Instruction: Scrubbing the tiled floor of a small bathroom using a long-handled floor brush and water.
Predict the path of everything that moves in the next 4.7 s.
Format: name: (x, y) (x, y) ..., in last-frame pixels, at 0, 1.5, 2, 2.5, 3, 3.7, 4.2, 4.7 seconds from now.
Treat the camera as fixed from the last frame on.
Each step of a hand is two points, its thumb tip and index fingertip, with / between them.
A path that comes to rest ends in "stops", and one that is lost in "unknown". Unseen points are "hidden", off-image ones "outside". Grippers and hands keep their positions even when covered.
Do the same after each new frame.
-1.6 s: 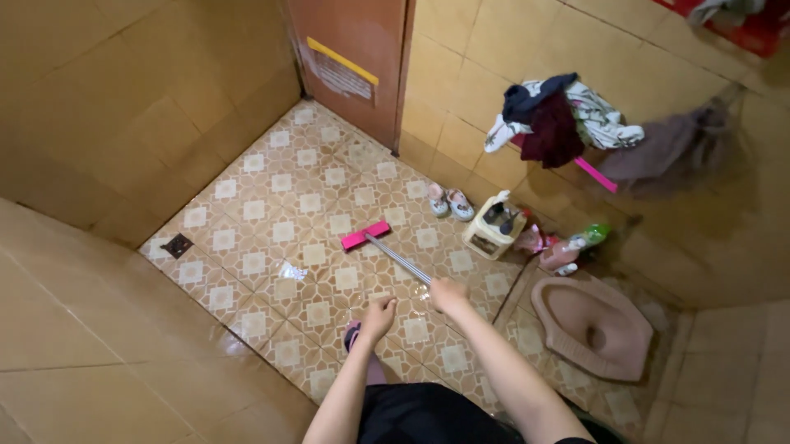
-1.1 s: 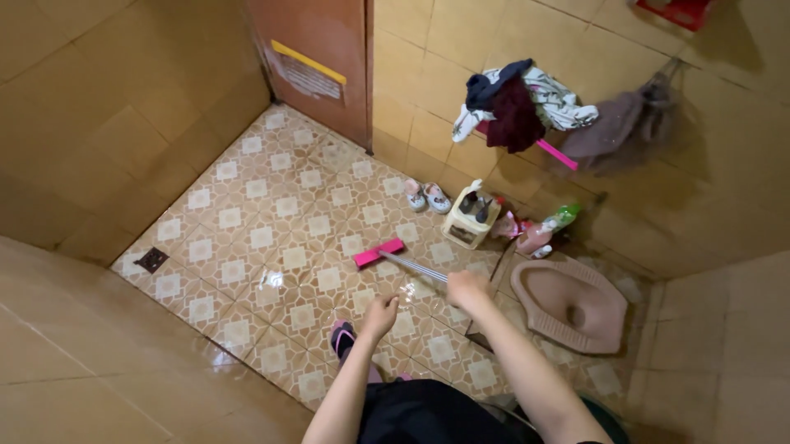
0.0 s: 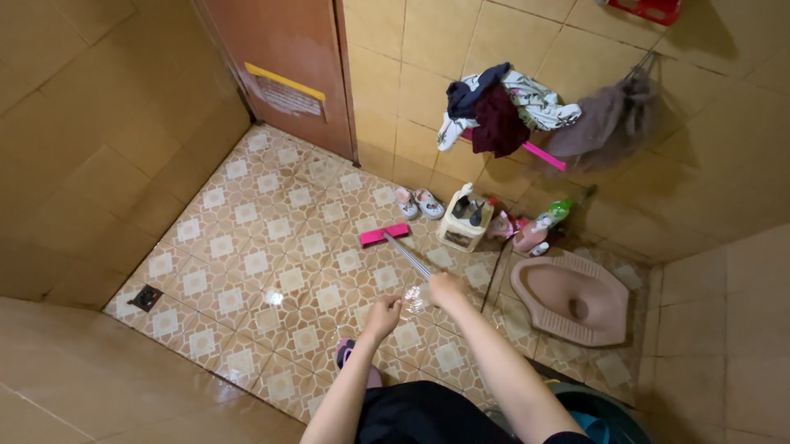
pink floor brush with long metal handle: (395, 243) (414, 257) (417, 251) (413, 242) (416, 252) (415, 242) (411, 251) (399, 272)
right hand: (437, 287)/(441, 289) (459, 295)/(459, 294) (454, 295)/(458, 295) (451, 298)/(453, 302) (448, 308)/(453, 308) (454, 290)/(454, 298) (442, 304)/(445, 307) (445, 329)/(446, 328)

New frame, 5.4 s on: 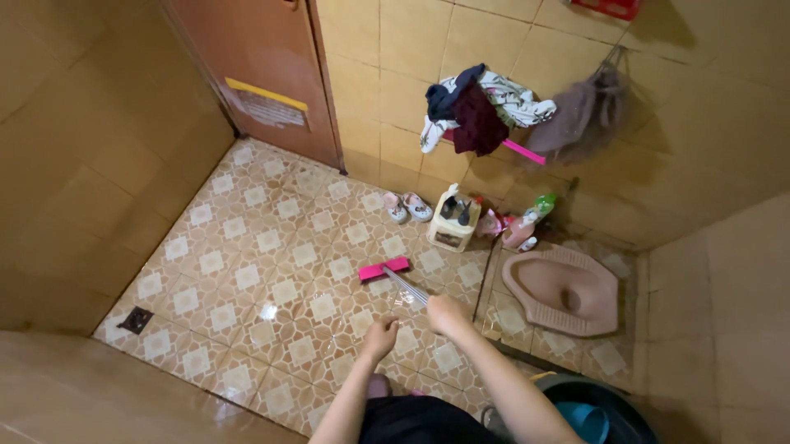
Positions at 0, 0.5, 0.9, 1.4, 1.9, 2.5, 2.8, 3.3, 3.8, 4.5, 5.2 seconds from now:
pink floor brush with long metal handle: (393, 276) (395, 269) (394, 270) (426, 295) (430, 292) (424, 282) (421, 277) (417, 272) (428, 279) (446, 287) (440, 290)
left hand: (399, 318)/(399, 313) (402, 307)/(404, 302) (411, 308)/(413, 303) (440, 325)/(440, 311) (434, 329)/(435, 322) (436, 334)/(438, 325) (434, 333)/(436, 324) (430, 329)/(431, 320) (436, 332)/(437, 320) (446, 334)/(447, 323) (441, 337)/(442, 327)
right hand: (438, 314)/(438, 315) (435, 300)/(436, 298) (445, 300)/(444, 305) (479, 337)/(481, 339) (484, 345)/(483, 347) (469, 335)/(467, 336) (463, 333)/(463, 339) (452, 330)/(452, 331) (473, 327)/(474, 328) (482, 335)/(485, 338) (464, 343)/(468, 350)

